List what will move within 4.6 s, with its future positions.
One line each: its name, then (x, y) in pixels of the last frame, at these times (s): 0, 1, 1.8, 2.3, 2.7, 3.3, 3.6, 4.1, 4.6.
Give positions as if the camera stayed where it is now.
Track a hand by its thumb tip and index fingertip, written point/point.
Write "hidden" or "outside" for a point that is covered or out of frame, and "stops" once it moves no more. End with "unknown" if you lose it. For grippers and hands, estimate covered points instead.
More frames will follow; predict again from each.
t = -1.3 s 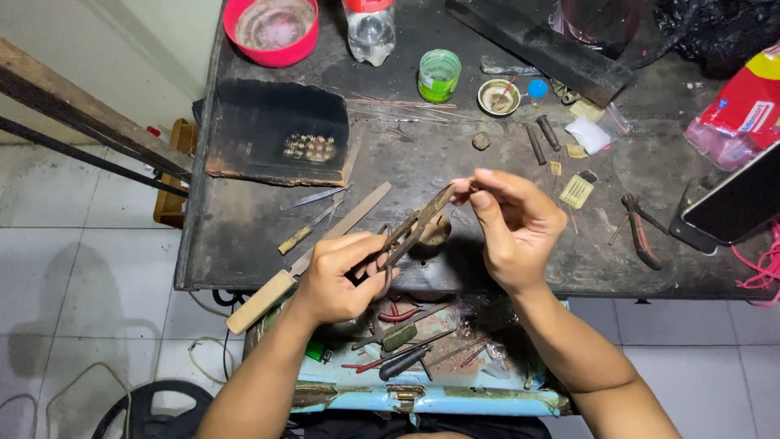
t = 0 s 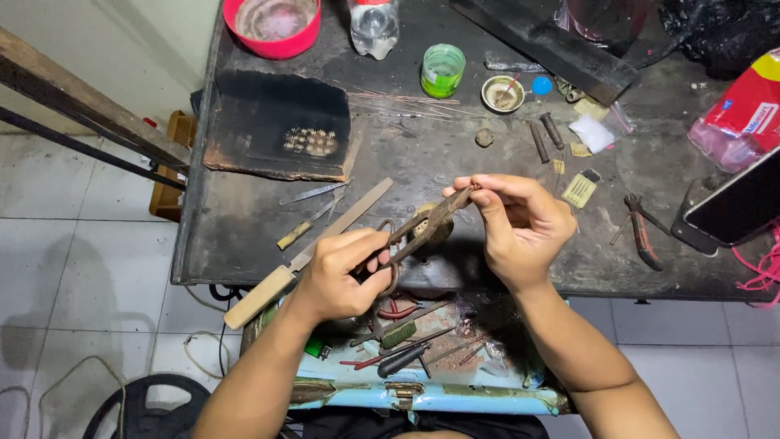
right hand: (476, 188)/(479, 179) (468, 189)/(478, 187) (475, 193)/(488, 201) (470, 191)/(481, 199) (467, 192)/(478, 201) (477, 192)/(490, 192) (480, 193)/(493, 186) (472, 193)/(487, 188) (471, 190)/(485, 188)

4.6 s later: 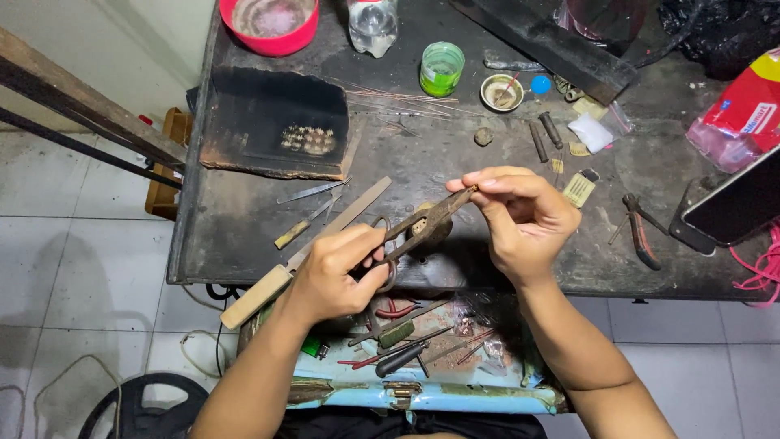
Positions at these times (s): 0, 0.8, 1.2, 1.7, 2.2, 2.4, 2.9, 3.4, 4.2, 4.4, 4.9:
rusty metal shears: (424, 226) (426, 228) (428, 228) (428, 227) (426, 230) (428, 231) (427, 231) (428, 233) (399, 202) stops
small copper bead: (473, 189) (476, 193) (477, 195) (475, 193) (475, 199) (476, 199) (476, 199) (475, 194) (487, 195) (490, 195) (495, 196)
left hand: (389, 261)/(386, 255) (388, 261)/(393, 247) (388, 260)/(397, 252) (394, 262)/(399, 251) (388, 267)/(396, 247) (390, 265)/(395, 256) (392, 263)/(397, 256) (394, 273)/(407, 254) (379, 246)/(375, 244) stops
right hand: (470, 189)/(484, 187) (473, 196)/(487, 198) (474, 199)/(488, 198) (474, 198)/(486, 197) (473, 199)/(484, 205) (472, 199)/(486, 204) (473, 199)/(487, 204) (477, 195)/(488, 196) (483, 171)/(481, 169) (487, 177)/(481, 177) (511, 227)/(506, 220)

